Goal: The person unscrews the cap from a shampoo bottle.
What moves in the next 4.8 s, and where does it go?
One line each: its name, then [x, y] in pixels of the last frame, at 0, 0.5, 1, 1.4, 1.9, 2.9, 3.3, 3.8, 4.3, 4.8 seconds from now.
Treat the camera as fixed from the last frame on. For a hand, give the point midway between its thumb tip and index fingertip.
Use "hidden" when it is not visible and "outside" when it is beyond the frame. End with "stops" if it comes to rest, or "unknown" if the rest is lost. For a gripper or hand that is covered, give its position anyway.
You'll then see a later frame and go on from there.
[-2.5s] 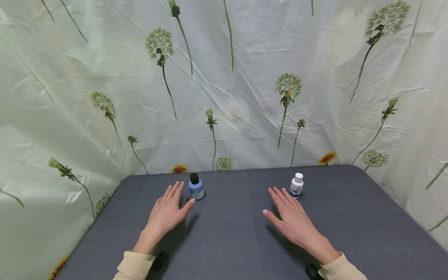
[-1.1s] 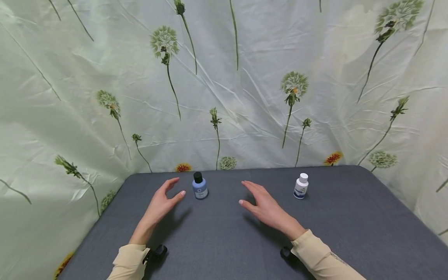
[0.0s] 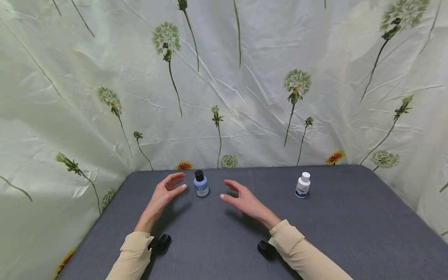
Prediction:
left hand: [182, 181] [184, 179] [186, 176] [187, 174] [191, 174] [196, 175] [197, 175] [198, 175] [198, 175] [201, 174]
right hand: [220, 189] [214, 188] [210, 186] [208, 185] [204, 185] stops

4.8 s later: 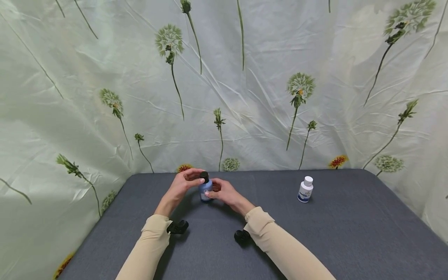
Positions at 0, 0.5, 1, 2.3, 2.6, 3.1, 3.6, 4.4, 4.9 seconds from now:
light blue shampoo bottle: [206, 190] [211, 189] [218, 189] [237, 195] [242, 198] [247, 202] [252, 207] [253, 213] [255, 214]
black bottle cap: [204, 177] [209, 176] [216, 176] [235, 180] [239, 183] [245, 187] [250, 192] [248, 198] [244, 202]
left hand: [203, 177] [206, 175] [214, 175] [233, 180] [238, 183] [245, 188] [249, 193] [250, 197] [245, 203]
right hand: [203, 188] [208, 187] [215, 187] [234, 192] [238, 195] [244, 199] [249, 204] [248, 210] [250, 214]

